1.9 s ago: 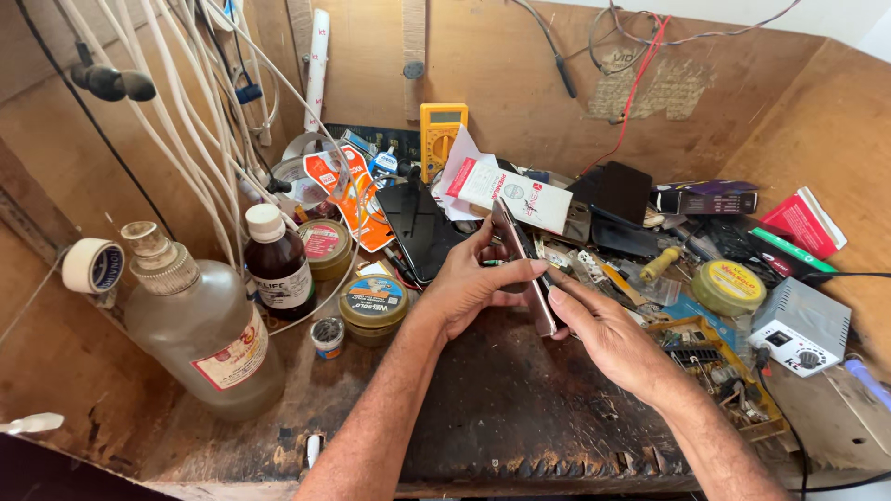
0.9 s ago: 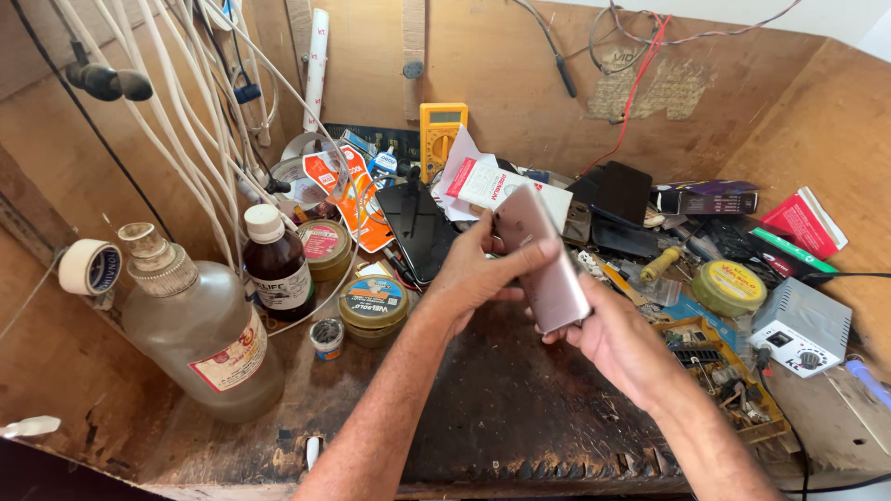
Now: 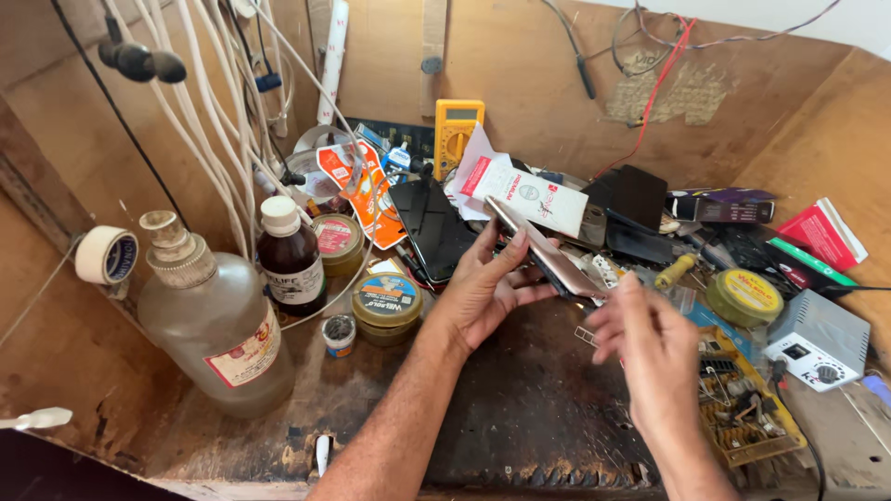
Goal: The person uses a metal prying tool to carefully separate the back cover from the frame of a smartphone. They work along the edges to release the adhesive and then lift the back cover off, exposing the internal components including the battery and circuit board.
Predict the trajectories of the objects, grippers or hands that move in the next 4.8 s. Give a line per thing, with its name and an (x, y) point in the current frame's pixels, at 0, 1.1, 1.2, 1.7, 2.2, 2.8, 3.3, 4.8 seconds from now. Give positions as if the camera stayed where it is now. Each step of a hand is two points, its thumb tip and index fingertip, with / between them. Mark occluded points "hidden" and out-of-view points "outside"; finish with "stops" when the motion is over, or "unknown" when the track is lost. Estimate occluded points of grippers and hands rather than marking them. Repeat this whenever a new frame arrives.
rose-gold phone back cover: (546, 250) (548, 258) (551, 259) (537, 255) (544, 263) (558, 267) (567, 261) (552, 240)
smartphone body with battery: (540, 266) (542, 279) (543, 281) (540, 283) stops
left hand: (519, 236)/(519, 209) (547, 275)/(511, 220) (548, 277)/(507, 225) (549, 289)/(515, 213) (550, 300)/(527, 219) (550, 303)/(525, 222) (550, 301)/(530, 227) (538, 301)/(537, 232)
right hand: (619, 288)/(595, 300) (596, 302)/(589, 282) (598, 303)/(592, 285) (570, 302)/(560, 273) (551, 323)/(546, 248) (569, 311)/(553, 252) (584, 301)/(559, 250) (573, 280)/(574, 225)

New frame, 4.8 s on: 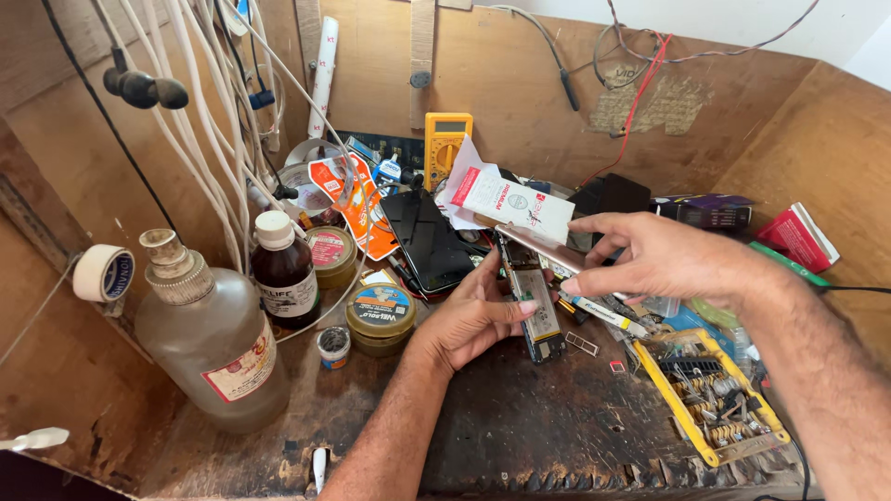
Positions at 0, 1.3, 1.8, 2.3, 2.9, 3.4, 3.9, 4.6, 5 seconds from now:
rose-gold phone back cover: (543, 250) (526, 284) (534, 293) (518, 348) (516, 351) (500, 278) (509, 208) (517, 267) (507, 348)
smartphone body with battery: (530, 296) (515, 322) (508, 337) (481, 382) (478, 386) (470, 328) (487, 261) (479, 315) (454, 370)
white and red flat packet: (512, 203) (512, 203) (512, 203) (512, 203) (512, 203) (513, 201) (566, 199) (517, 356) (574, 340)
left hand: (531, 310)/(528, 243) (508, 291)/(515, 254) (510, 293)/(525, 269) (510, 330)/(519, 316) (500, 324)/(500, 315) (478, 255)/(480, 244) (480, 200)/(487, 188) (487, 251)/(503, 234) (498, 323)/(506, 308)
right hand: (565, 289)/(564, 235) (585, 306)/(595, 282) (614, 328)/(611, 314) (602, 338)/(604, 322) (590, 317)/(590, 312) (533, 243)/(542, 186) (549, 231)/(564, 162) (551, 387)/(538, 280) (607, 358)/(612, 311)

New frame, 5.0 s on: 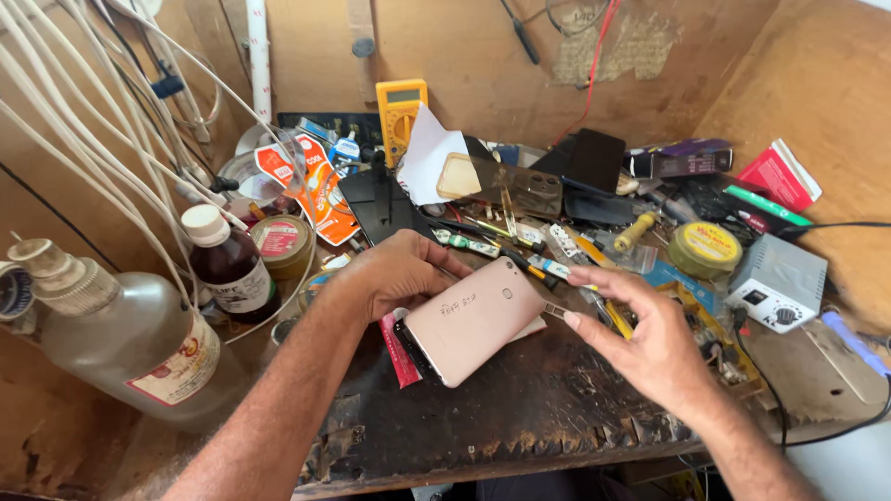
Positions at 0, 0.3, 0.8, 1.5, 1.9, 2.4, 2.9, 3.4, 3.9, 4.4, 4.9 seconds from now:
rose-gold phone back cover: (473, 320) (472, 318) (472, 313) (539, 252) (548, 243) (547, 231) (534, 214) (540, 206) (551, 209) (554, 211) (557, 205)
smartphone body with battery: (420, 348) (423, 354) (434, 353) (479, 318) (475, 319) (470, 306) (461, 289) (447, 278) stops
left hand: (461, 296)/(471, 280) (450, 288)/(456, 277) (451, 287)/(453, 275) (477, 341)/(444, 276) (478, 370)/(440, 272) (470, 355)/(447, 263) (469, 339)/(439, 251) (464, 328)/(428, 255) (465, 328)/(428, 254) (466, 330)/(428, 256) (477, 269)/(466, 246)
right hand: (572, 321)/(575, 272) (554, 326)/(559, 286) (501, 350)/(499, 291) (550, 287)/(548, 277) (556, 278)/(551, 274) (555, 261)/(551, 266) (544, 238)/(543, 256) (543, 217)/(537, 219) (548, 225)/(544, 219) (582, 223)/(582, 212) (613, 226)/(614, 208)

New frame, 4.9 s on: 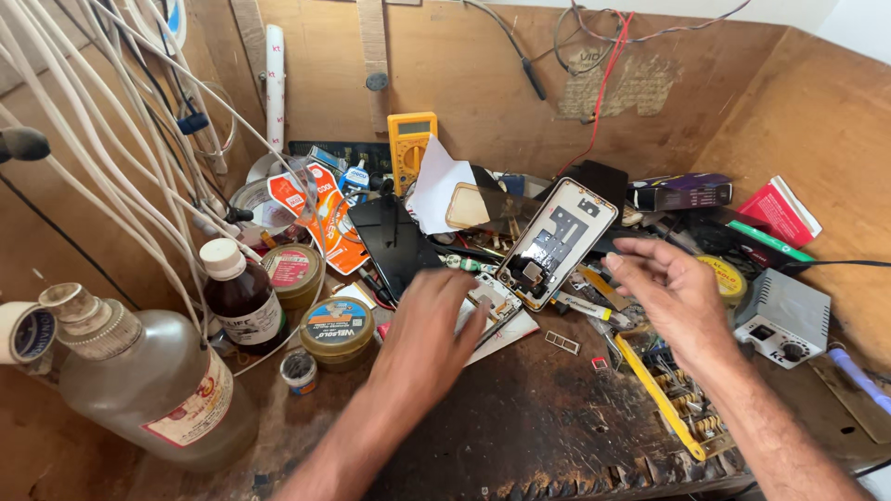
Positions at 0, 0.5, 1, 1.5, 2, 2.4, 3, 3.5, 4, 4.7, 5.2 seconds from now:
rose-gold phone back cover: (557, 242) (547, 252) (548, 253) (551, 256) stops
thin yellow-green screwdriver: hidden hidden hidden (505, 227) (466, 213) (487, 194) (505, 228) (523, 241) (544, 252) (535, 265) (538, 271)
left hand: (482, 309)/(471, 285) (480, 247)/(490, 254) (485, 248)/(484, 256) (479, 239)/(488, 233) (434, 214)/(442, 213) (452, 200)/(466, 186) (474, 237)/(481, 224) (486, 257)/(495, 235) (506, 271)/(504, 231) (478, 335)/(448, 275) (475, 348)/(441, 275)
right hand: (613, 264)/(613, 245) (591, 219)/(588, 211) (594, 216)/(585, 210) (595, 221)/(588, 214) (592, 225)/(591, 217) (593, 226)/(609, 214) (589, 240)/(610, 220) (589, 236)/(615, 206) (544, 251)/(554, 226) (540, 260)/(568, 221) (537, 271)/(569, 232)

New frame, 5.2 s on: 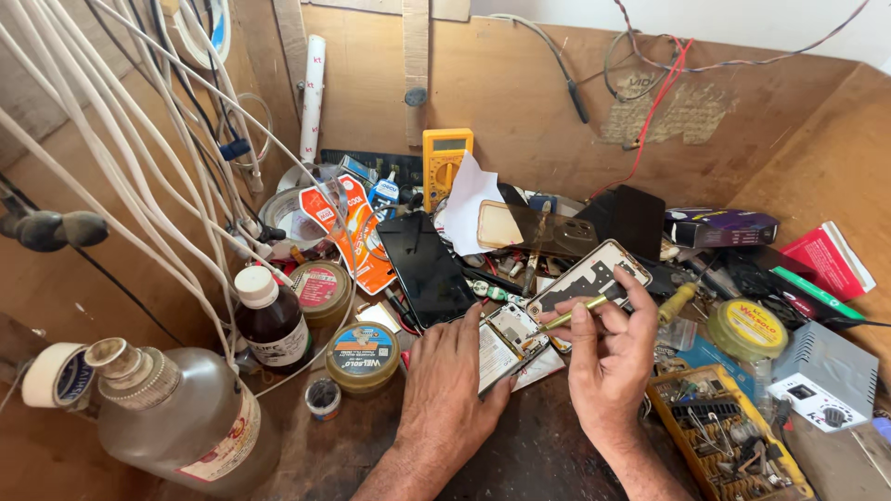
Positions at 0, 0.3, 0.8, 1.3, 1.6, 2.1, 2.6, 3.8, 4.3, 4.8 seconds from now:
thin yellow-green screwdriver: (578, 310) (579, 319) (585, 315) (626, 310) (626, 313) (605, 316) (592, 321) (581, 323) stops
left hand: (505, 382)/(475, 304) (510, 379)/(482, 303) (546, 345)/(539, 322) (566, 375)/(564, 371) (556, 387)/(580, 354) (495, 374)/(463, 310) (498, 396)/(456, 317) stops
right hand: (578, 311)/(614, 272) (586, 314)/(620, 277) (602, 307)/(628, 278) (647, 303)/(682, 286) (645, 305)/(682, 287) (621, 308)/(657, 284) (606, 313)/(638, 283) (588, 317)/(623, 285) stops

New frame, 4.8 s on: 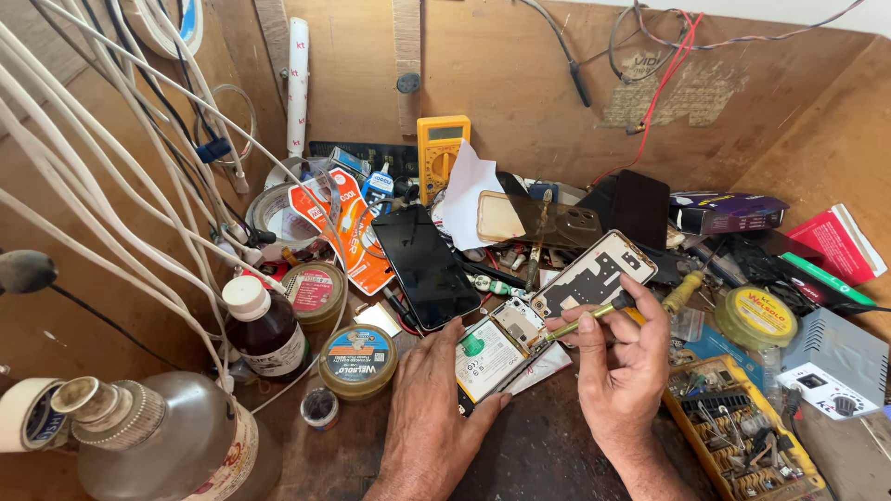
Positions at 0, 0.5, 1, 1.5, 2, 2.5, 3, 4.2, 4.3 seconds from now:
smartphone body with battery: (493, 354) (485, 355) (475, 358) (472, 364) (470, 378) (465, 387) (464, 395) (481, 397) (484, 400)
thin yellow-green screwdriver: (579, 321) (545, 303) (537, 304) (528, 298) (524, 294) (527, 297) (524, 294) (524, 301) (529, 301)
right hand: (587, 318)/(622, 278) (550, 301)/(577, 260) (539, 300)/(569, 257) (522, 300)/(544, 248) (510, 303)/(537, 244) (516, 297)/(536, 242) (527, 291)/(535, 247) (522, 291)/(533, 250) (530, 285)/(532, 246)

